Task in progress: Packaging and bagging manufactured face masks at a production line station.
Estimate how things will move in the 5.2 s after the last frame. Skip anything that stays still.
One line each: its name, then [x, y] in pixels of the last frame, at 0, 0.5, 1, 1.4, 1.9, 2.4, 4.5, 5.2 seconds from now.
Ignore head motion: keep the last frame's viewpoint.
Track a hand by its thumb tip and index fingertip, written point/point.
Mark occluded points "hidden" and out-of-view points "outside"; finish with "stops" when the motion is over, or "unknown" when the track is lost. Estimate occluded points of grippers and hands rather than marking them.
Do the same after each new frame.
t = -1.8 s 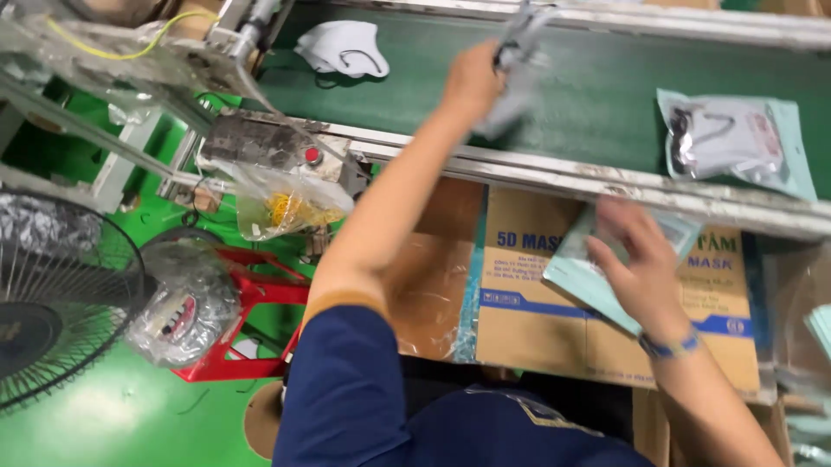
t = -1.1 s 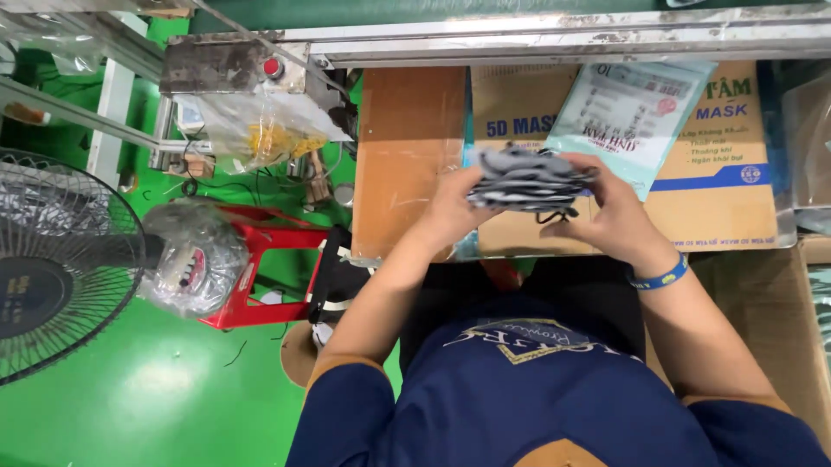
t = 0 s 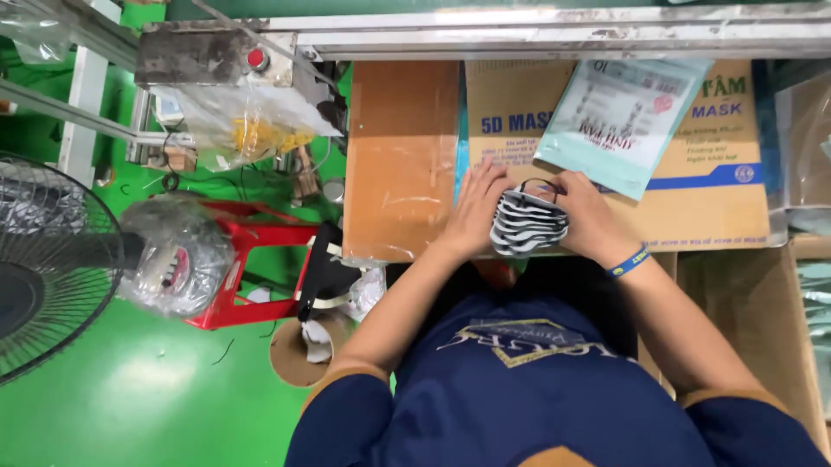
stack of grey face masks: [528, 222] [586, 194] [547, 214] [583, 226] [554, 175] [606, 160] outside outside
teal mask pouch: [621, 119] [621, 119] [634, 99] [638, 102] [692, 122] [599, 162] outside outside
stack of grey face masks: hidden hidden hidden hidden hidden hidden outside [554, 101]
left hand: [515, 215]/[514, 180] [542, 240]/[542, 181] [537, 203]/[562, 158] [579, 227]/[585, 200] [538, 180]/[551, 151] [551, 197]/[571, 193] outside [554, 164]/[539, 124]
right hand: [545, 224]/[539, 190] [554, 223]/[550, 192] [620, 161]/[622, 154] [618, 146]/[615, 130] [600, 164]/[590, 147] [554, 224]/[547, 198] unknown

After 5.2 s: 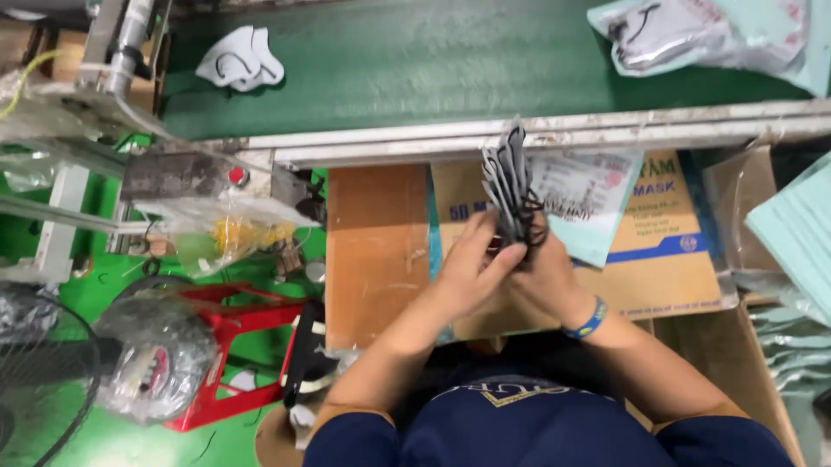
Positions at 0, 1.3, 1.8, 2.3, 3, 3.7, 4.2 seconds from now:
stack of grey face masks: [510, 188] [496, 276] [503, 296] [471, 284] [554, 298] [540, 263] [560, 217]
teal mask pouch: [584, 201] [584, 201] [584, 201] [642, 191] [591, 192] [588, 222] [588, 222]
left hand: [514, 248]/[497, 212] [490, 305]/[478, 252] [475, 282]/[478, 260] [463, 273]/[474, 257] [543, 299]/[550, 268] [515, 261]/[531, 241] [487, 247]/[495, 234]
right hand: [499, 257]/[507, 220] [507, 299]/[511, 263] [516, 302]/[507, 268] [570, 243]/[570, 230] [564, 240]/[568, 230] [583, 214]/[568, 212] [502, 267]/[511, 224]

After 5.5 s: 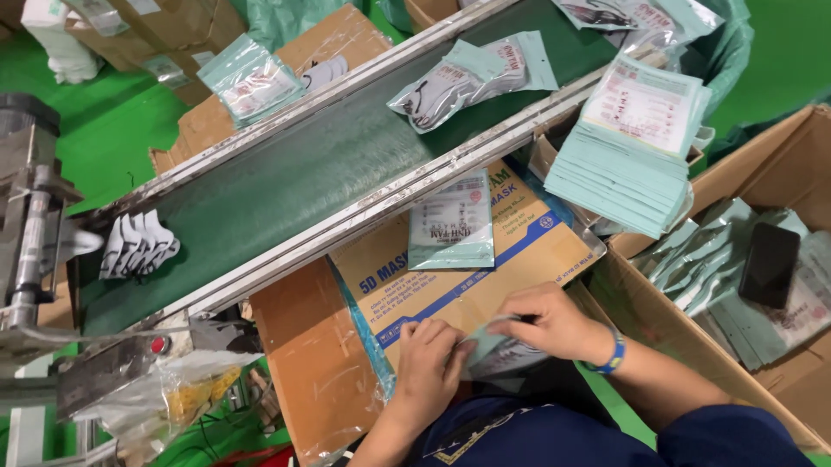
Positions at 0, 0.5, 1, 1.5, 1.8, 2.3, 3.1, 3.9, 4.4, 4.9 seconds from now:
stack of grey face masks: [506, 359] [525, 355] [498, 361] [499, 356] [501, 360] [439, 130] hidden hidden hidden hidden
teal mask pouch: [506, 353] [524, 348] [499, 353] [496, 349] [496, 351] [436, 129] hidden hidden hidden hidden
stack of grey face masks: [138, 246] [138, 246] [138, 246] [138, 246] [138, 246] [192, 228] [387, 287] [395, 343] [423, 323] [437, 346]
left hand: [472, 345]/[465, 343] [479, 355]/[469, 352] [474, 353]/[466, 339] [476, 347]/[463, 331] [460, 339]/[442, 336] [257, 238]/[199, 203] [392, 315]/[357, 286] [405, 342]/[379, 308] [424, 335]/[406, 312] [419, 358]/[416, 322]
right hand: [493, 333]/[494, 330] [534, 318]/[532, 317] [499, 344]/[496, 335] [507, 332]/[498, 325] [506, 313]/[498, 286] [489, 165]/[480, 155] [426, 309]/[416, 283] [426, 332]/[406, 304] [442, 318]/[420, 297] [459, 319]/[444, 302]

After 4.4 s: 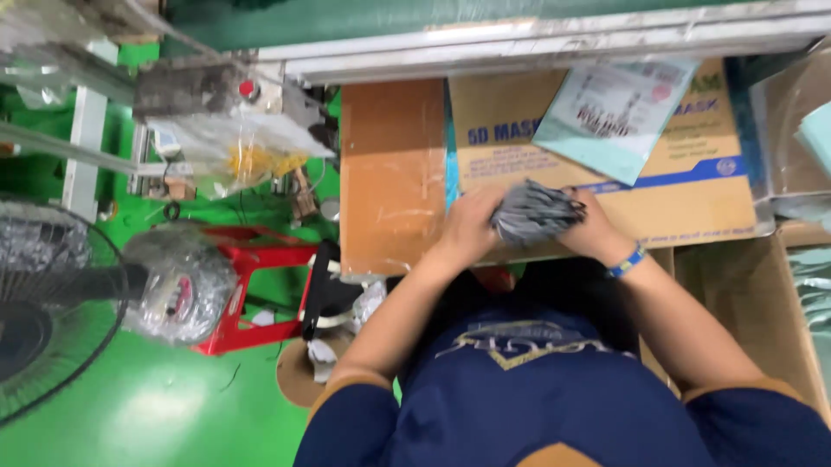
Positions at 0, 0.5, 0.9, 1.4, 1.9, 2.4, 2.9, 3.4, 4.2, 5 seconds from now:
stack of grey face masks: [535, 213] [556, 247] [569, 209] [580, 226] [556, 181] [576, 156] [581, 253] [580, 263] outside outside
teal mask pouch: [614, 114] [614, 114] [632, 98] [637, 105] [653, 190] [606, 155] [579, 245] [583, 253] outside outside
stack of grey face masks: outside outside outside outside hidden hidden hidden hidden outside [531, 126]
left hand: [511, 223]/[505, 191] [514, 245]/[530, 208] [562, 212]/[576, 157] [582, 230]/[586, 195] [532, 181]/[542, 162] [536, 175]/[538, 158] [553, 248]/[557, 239] [544, 238]/[543, 228] outside [521, 175]/[493, 115]
right hand: [543, 217]/[532, 184] [572, 228]/[565, 202] [591, 165]/[600, 159] [612, 139]/[613, 118] [610, 160]/[597, 150] [545, 197]/[542, 153] [575, 234]/[569, 203] [596, 232]/[589, 225] [678, 45]/[699, 10] [537, 184]/[543, 149]

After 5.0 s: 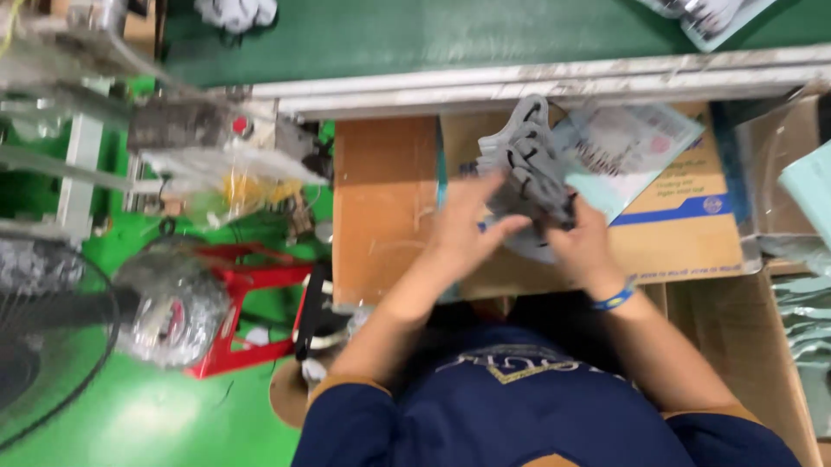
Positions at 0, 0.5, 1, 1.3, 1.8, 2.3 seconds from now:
stack of grey face masks: [530, 169] [515, 234] [511, 248] [523, 254] [503, 233] [512, 244]
left hand: [520, 217]/[492, 159] [498, 254]/[488, 203] [503, 272]/[493, 215] [514, 273]/[509, 223] [489, 245]/[494, 215] [501, 250]/[495, 211]
right hand: [536, 222]/[541, 189] [513, 257]/[529, 203] [521, 266]/[520, 217] [533, 262]/[528, 229] [562, 263]/[562, 193] [523, 263]/[525, 225]

